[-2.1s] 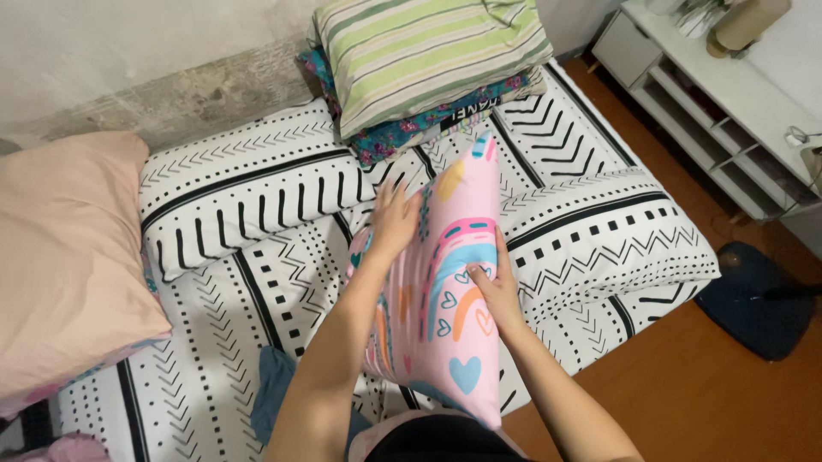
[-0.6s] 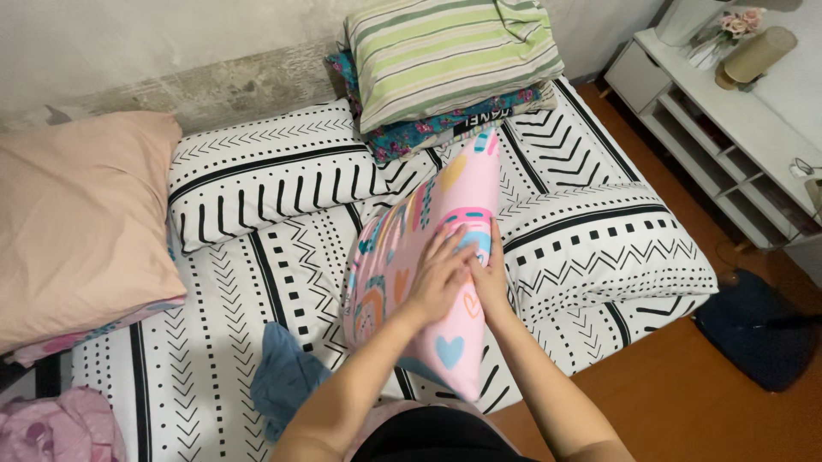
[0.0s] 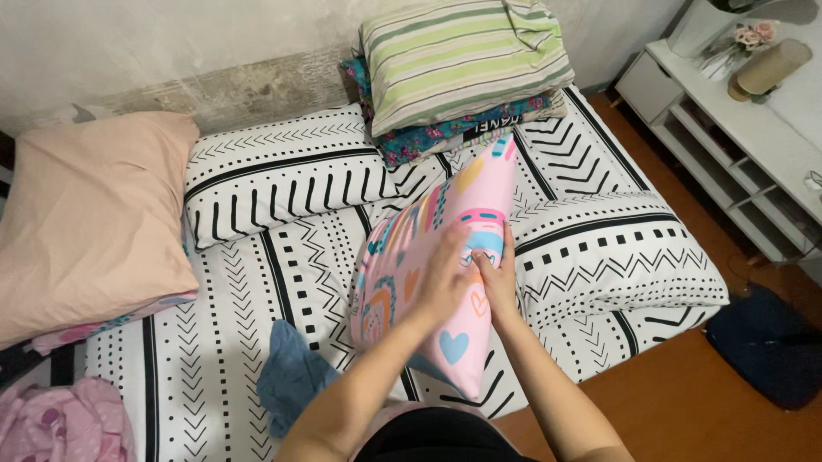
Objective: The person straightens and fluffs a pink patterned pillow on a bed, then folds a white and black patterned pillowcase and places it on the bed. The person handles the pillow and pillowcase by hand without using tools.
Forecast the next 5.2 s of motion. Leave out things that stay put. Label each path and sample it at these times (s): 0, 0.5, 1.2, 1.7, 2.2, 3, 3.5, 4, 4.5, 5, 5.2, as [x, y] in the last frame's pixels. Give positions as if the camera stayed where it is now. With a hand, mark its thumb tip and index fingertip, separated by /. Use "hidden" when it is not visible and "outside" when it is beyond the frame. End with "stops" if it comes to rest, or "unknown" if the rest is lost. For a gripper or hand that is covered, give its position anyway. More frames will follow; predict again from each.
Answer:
pink rainbow-patterned pillow: [437, 267] [433, 261] [433, 257] [434, 256] [440, 255] [444, 244] [439, 258] [443, 263] [441, 271] stops
left hand: [459, 267]/[453, 239] [405, 247]/[400, 233] [426, 256]/[419, 229] [425, 220]/[412, 196] [411, 235]/[398, 217] [475, 174]/[474, 159] [446, 171]/[440, 158] [429, 200]/[422, 192] [444, 232]/[437, 217] [478, 269]/[479, 238] [435, 268]/[428, 247]
right hand: [476, 256]/[504, 224] [470, 246]/[497, 216] [464, 243]/[489, 209] [462, 241]/[471, 210] [473, 239]/[485, 208] [471, 233]/[482, 203] [467, 240]/[478, 210] [472, 246]/[480, 217] [480, 260]/[492, 231] stops

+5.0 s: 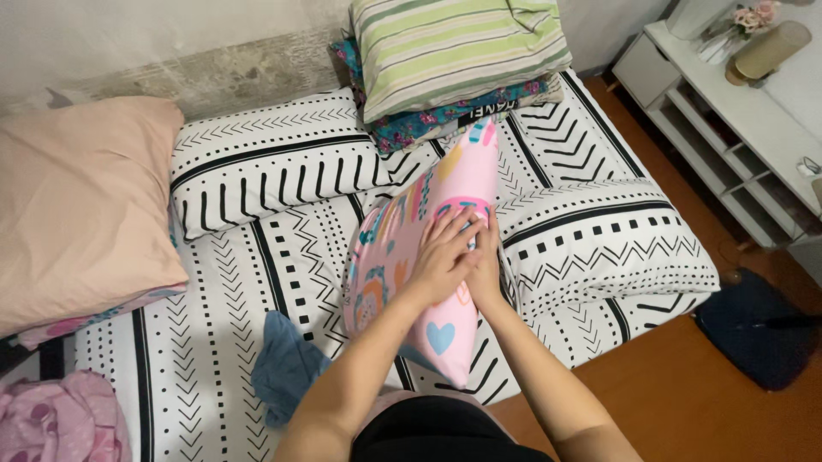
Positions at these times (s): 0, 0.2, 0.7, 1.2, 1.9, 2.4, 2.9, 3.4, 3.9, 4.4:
pink rainbow-patterned pillow: [429, 254] [429, 253] [423, 248] [425, 243] [421, 245] [429, 238] [421, 239] [422, 237] [421, 238] [427, 250]
left hand: [471, 252]/[471, 221] [427, 252]/[420, 230] [441, 284]/[443, 250] [451, 277]/[450, 243] [428, 243]/[434, 217] [442, 214]/[449, 191] [452, 186]/[454, 160] [455, 161]/[456, 139] [428, 170]/[424, 154] [388, 236]/[376, 228]
right hand: [462, 245]/[477, 212] [468, 245]/[480, 217] [456, 234]/[467, 207] [457, 232]/[476, 210] [448, 231]/[461, 206] [457, 226]/[470, 201] [451, 223]/[464, 198] [449, 223]/[462, 198] [450, 222]/[462, 196] [465, 227]/[477, 201]

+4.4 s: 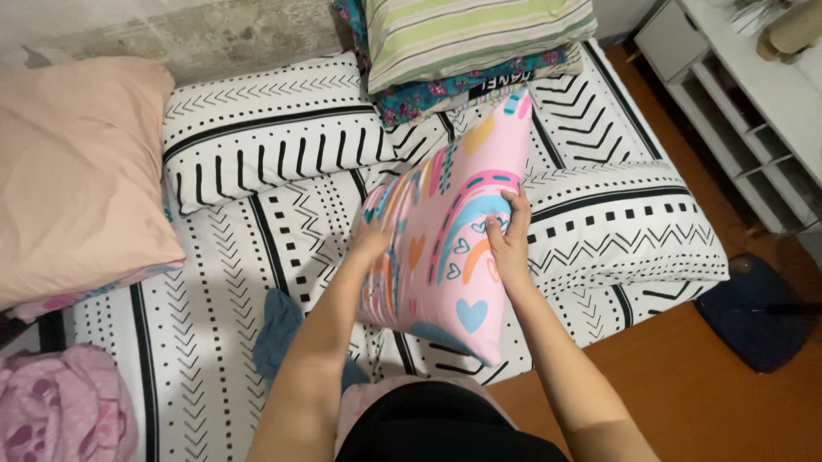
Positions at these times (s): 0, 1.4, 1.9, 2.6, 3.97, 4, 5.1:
pink rainbow-patterned pillow: [446, 236] [424, 237] [432, 235] [430, 253] [442, 238] [446, 239] [438, 241]
left hand: [404, 218]/[391, 207] [456, 258]/[452, 223] [393, 243]/[387, 225] [452, 206]/[449, 175] [476, 187]/[482, 161] [468, 190]/[470, 167] [475, 135]/[475, 111]
right hand: [491, 217]/[505, 191] [461, 235]/[473, 206] [466, 231]/[480, 202] [452, 250]/[466, 220] [467, 223]/[507, 190] [471, 223]/[511, 190] [459, 238]/[492, 193]

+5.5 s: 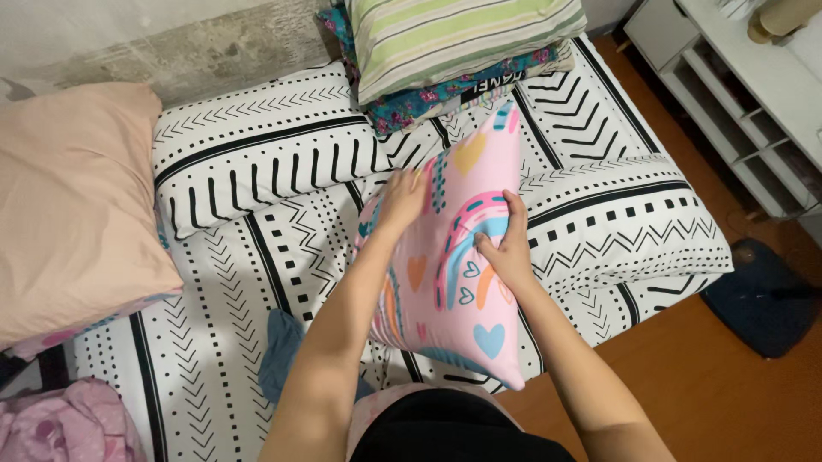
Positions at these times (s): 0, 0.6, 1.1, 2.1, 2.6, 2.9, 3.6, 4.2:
pink rainbow-patterned pillow: [447, 250] [441, 263] [447, 282] [428, 273] [434, 264] [446, 266] [441, 280] [442, 282]
left hand: [425, 182]/[413, 168] [440, 183]/[426, 163] [435, 212]/[423, 190] [409, 295]/[408, 269] [457, 327]/[453, 287] [413, 285]/[402, 265] [460, 283]/[459, 250] [452, 237]/[450, 209]
right hand: [479, 238]/[508, 192] [470, 251]/[496, 204] [471, 275]/[500, 228] [452, 265]/[481, 225] [458, 251]/[486, 209] [482, 246]/[513, 209] [470, 261]/[495, 223] [463, 269]/[491, 230]

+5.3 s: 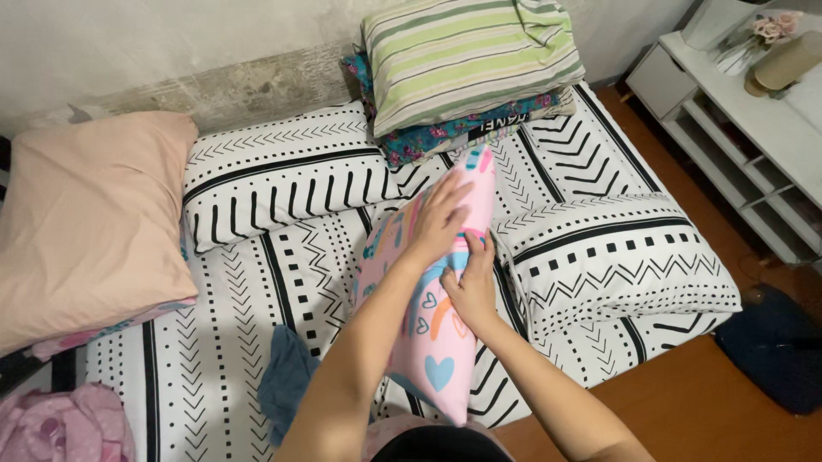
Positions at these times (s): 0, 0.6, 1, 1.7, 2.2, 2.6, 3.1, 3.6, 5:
pink rainbow-patterned pillow: [428, 285] [436, 281] [429, 286] [430, 288] [430, 276] [445, 270] [445, 258] [448, 259] [423, 282]
left hand: [459, 214]/[460, 188] [444, 267]/[444, 244] [455, 233]/[450, 206] [463, 208]/[465, 186] [456, 191]/[455, 171] [433, 214]/[424, 204] [436, 197]/[430, 182] [434, 234]/[427, 221] [428, 283]/[410, 258]
right hand: [448, 270]/[473, 232] [467, 269]/[491, 232] [454, 273]/[477, 236] [461, 276]/[484, 240] [460, 260]/[481, 222] [482, 250]/[504, 215] [473, 243]/[494, 208] [478, 243]/[499, 209] [460, 253]/[473, 224]

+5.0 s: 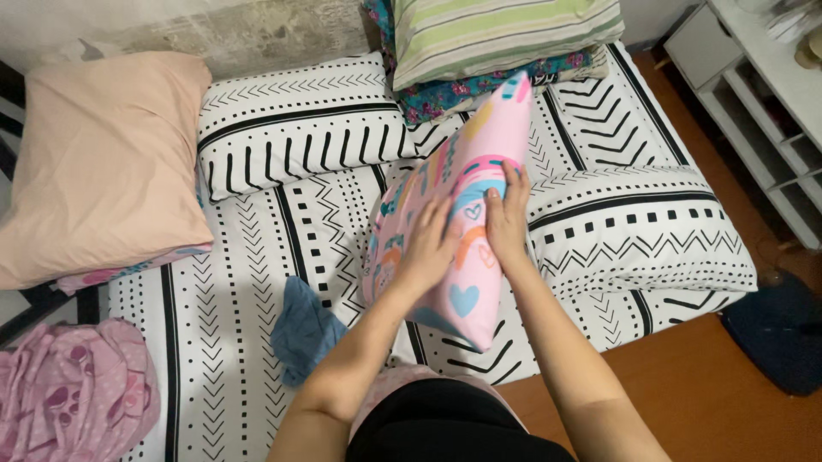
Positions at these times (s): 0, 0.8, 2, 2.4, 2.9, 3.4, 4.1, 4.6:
pink rainbow-patterned pillow: [451, 218] [358, 213] [394, 219] [407, 226] [393, 220] [434, 218] [409, 211] [388, 214]
left hand: [456, 219]/[439, 194] [343, 259]/[326, 213] [310, 170]/[296, 176] [476, 203]/[465, 183] [434, 187]/[427, 169] [366, 154]/[354, 155] [439, 185]/[429, 157] [450, 191]/[441, 166]
right hand: [491, 190]/[507, 161] [376, 127]/[380, 85] [506, 146]/[517, 150] [486, 175]/[492, 186] [457, 168]/[464, 178] [432, 175]/[438, 147] [495, 166]/[504, 173] [472, 183]/[477, 182]

